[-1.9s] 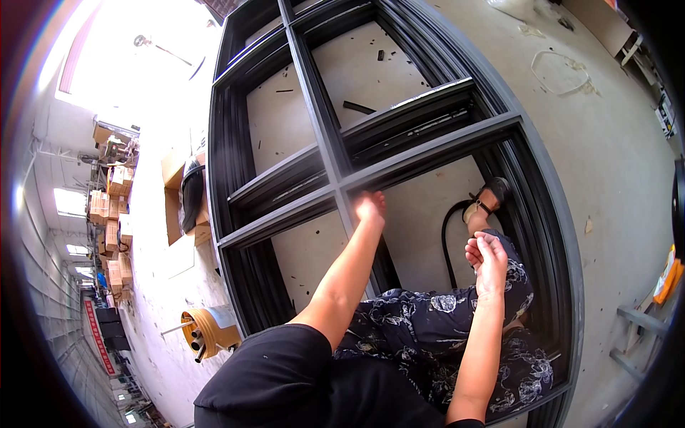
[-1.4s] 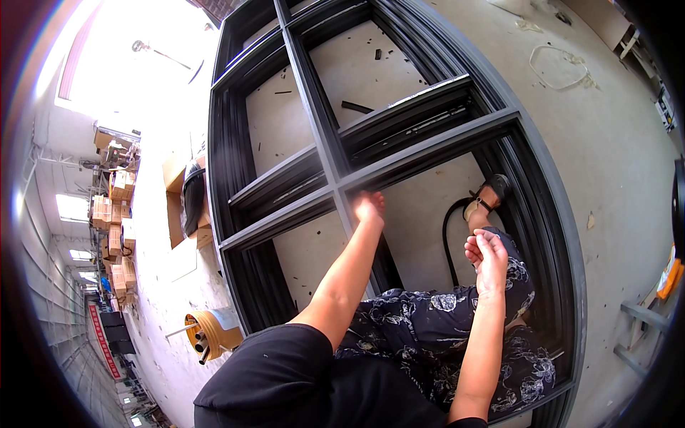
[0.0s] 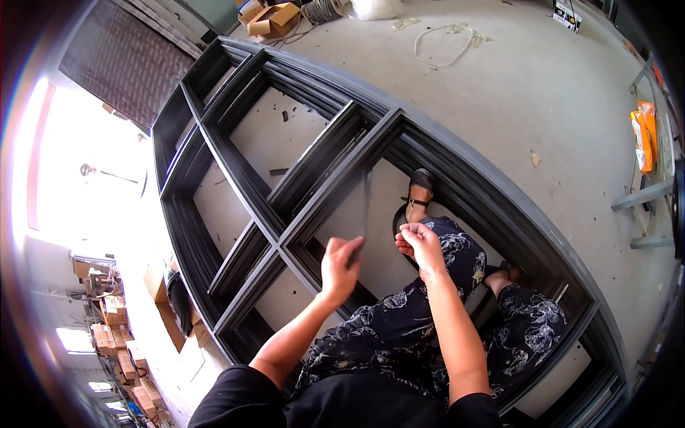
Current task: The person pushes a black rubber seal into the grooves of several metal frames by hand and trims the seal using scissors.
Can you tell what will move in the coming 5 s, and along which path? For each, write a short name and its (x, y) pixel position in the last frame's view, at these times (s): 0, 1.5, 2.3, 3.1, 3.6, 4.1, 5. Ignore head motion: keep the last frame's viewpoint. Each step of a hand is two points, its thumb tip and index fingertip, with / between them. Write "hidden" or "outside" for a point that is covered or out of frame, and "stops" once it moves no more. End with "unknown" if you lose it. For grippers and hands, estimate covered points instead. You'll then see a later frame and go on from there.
short black rubber seal strip: (364, 219) (523, 285) (432, 269) (419, 317) (419, 317) hidden hidden
long black rubber seal strip: hidden (481, 313) (481, 313) (464, 348) (474, 283) (477, 302) (435, 167)
left hand: (358, 255)/(361, 239) (410, 327)/(438, 318) (420, 268)/(425, 259) (445, 277)/(449, 262) (439, 257)/(443, 247) (462, 291)/(477, 279) (314, 237)/(334, 238)
right hand: (404, 230)/(401, 229) (567, 261)/(566, 252) (420, 276)/(424, 276) (448, 343)/(451, 342) (477, 277)/(477, 278) (456, 265)/(447, 255) (452, 144)/(483, 134)

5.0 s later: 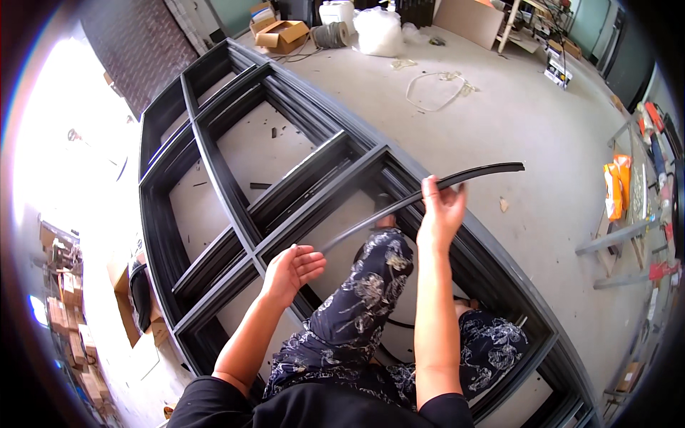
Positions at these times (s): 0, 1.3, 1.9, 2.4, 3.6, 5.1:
long black rubber seal strip: (412, 198) (342, 225) (348, 210) (350, 207) hidden hidden
left hand: (295, 246)/(312, 250) (351, 181)/(343, 166) (374, 169)/(365, 155) (375, 168)/(364, 155) (377, 169)/(364, 161) (368, 172)/(355, 169)
right hand: (429, 181)/(456, 176) (368, 202)/(355, 205) (355, 199)/(344, 205) (359, 199)/(345, 206) (365, 191)/(354, 193) (283, 248)/(283, 251)

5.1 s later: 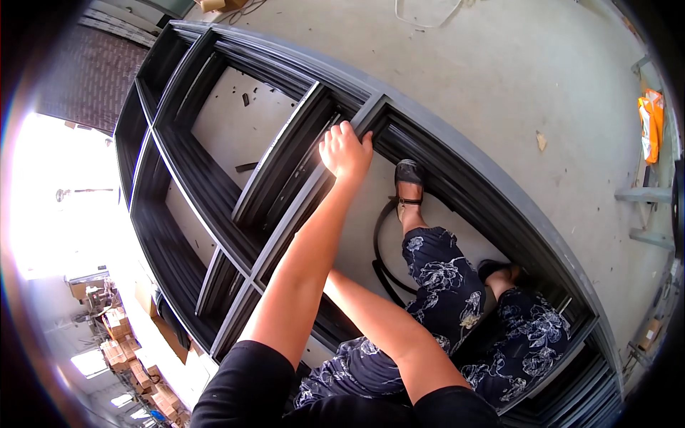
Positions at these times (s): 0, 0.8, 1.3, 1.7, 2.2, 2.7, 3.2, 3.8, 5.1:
long black rubber seal strip: hidden (364, 143) (367, 140) (353, 162) (322, 191) (321, 200) (324, 204) (320, 209) (323, 201)
left hand: (368, 134)/(348, 133) (358, 149)/(339, 142) (359, 146)/(336, 145) (343, 168)/(323, 160) (329, 194)/(307, 182) (314, 210)/(295, 200) (307, 235)/(282, 211) (301, 237)/(283, 218) (316, 220)/(288, 192)
right hand: (286, 251)/(288, 251) (281, 261)/(279, 257) (279, 272)/(274, 267) (285, 264)/(277, 258) (281, 272)/(281, 278) (281, 276)/(286, 283) (286, 284)/(295, 279) (280, 277)/(278, 275) (284, 277)/(284, 274)

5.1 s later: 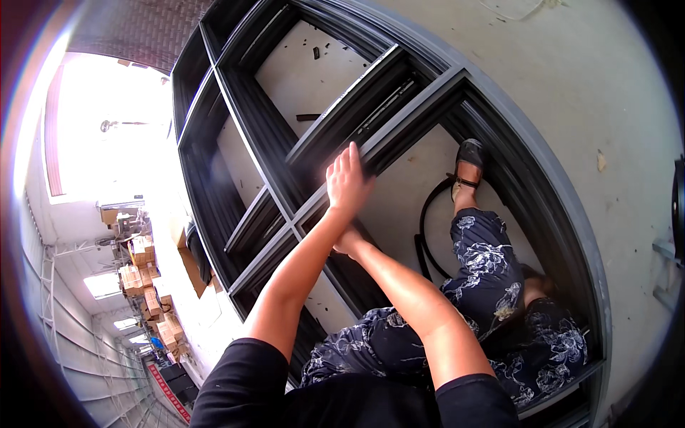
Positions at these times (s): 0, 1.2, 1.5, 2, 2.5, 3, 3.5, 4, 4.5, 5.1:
long black rubber seal strip: (383, 160) (398, 146) (400, 138) (402, 132) (378, 161) (384, 158) (380, 158) (377, 162) (376, 165) (384, 156)
left hand: (373, 177)/(351, 142) (389, 152)/(375, 122) (402, 145)/(381, 117) (401, 144)/(382, 117) (336, 204)/(318, 180) (337, 204)/(319, 179) (334, 211)/(313, 184) (325, 213)/(314, 203) (324, 210)/(312, 194) (341, 197)/(325, 177)
right hand: (325, 229)/(326, 226) (328, 214)/(324, 212) (329, 222)/(329, 212) (336, 242)/(339, 228) (355, 261)/(352, 257) (388, 312)/(390, 292) (418, 301)/(417, 287) (413, 301)/(414, 288) stops

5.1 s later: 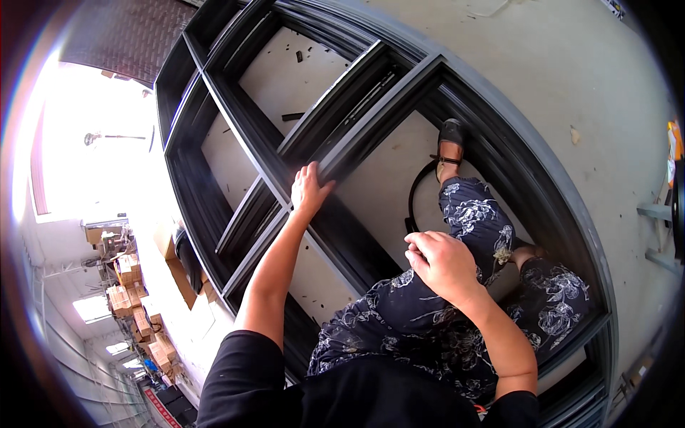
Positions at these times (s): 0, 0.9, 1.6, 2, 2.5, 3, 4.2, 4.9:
left hand: (332, 181)/(316, 164) (362, 147)/(340, 142) (360, 153)/(344, 127) (363, 147)/(344, 127) (349, 160)/(335, 133) (340, 171)/(325, 147) (331, 181)/(314, 158) (321, 181)/(311, 162)

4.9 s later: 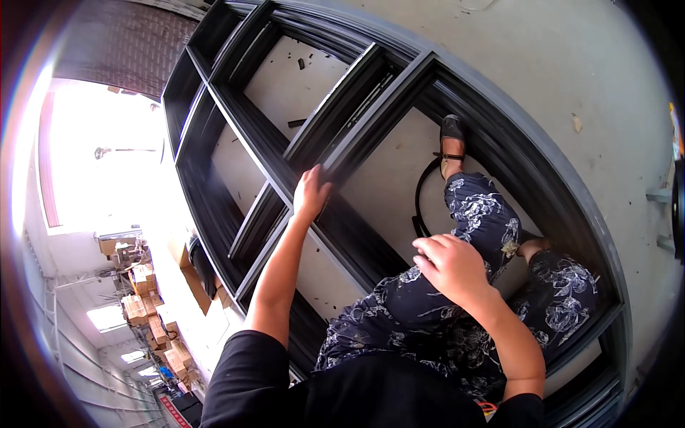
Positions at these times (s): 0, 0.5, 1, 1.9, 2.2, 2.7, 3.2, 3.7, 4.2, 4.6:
long black rubber seal strip: (366, 142) hidden hidden (369, 146) (364, 148) (356, 155) stops
orange-handled scissors: (487, 408) (487, 408) (483, 396) (564, 292) (401, 209) (391, 246) (382, 229) (375, 226) (381, 224) (386, 227)
left hand: (325, 184)/(314, 166) (302, 203)/(294, 202) (301, 199)/(298, 198) (321, 208)/(320, 204) (333, 209)/(331, 204) (350, 203)/(344, 204) (360, 202)/(357, 200) (364, 207)/(355, 207) (366, 207)/(358, 207) (367, 207)/(360, 208)
right hand: (420, 259)/(423, 247) (576, 350)/(582, 341) (485, 403)/(486, 404) (587, 286)/(603, 266) (396, 221)/(399, 204) (386, 260)/(388, 252) (386, 243)/(411, 243) (381, 239)/(408, 241) (384, 240)/(412, 243) (388, 243)/(412, 243)

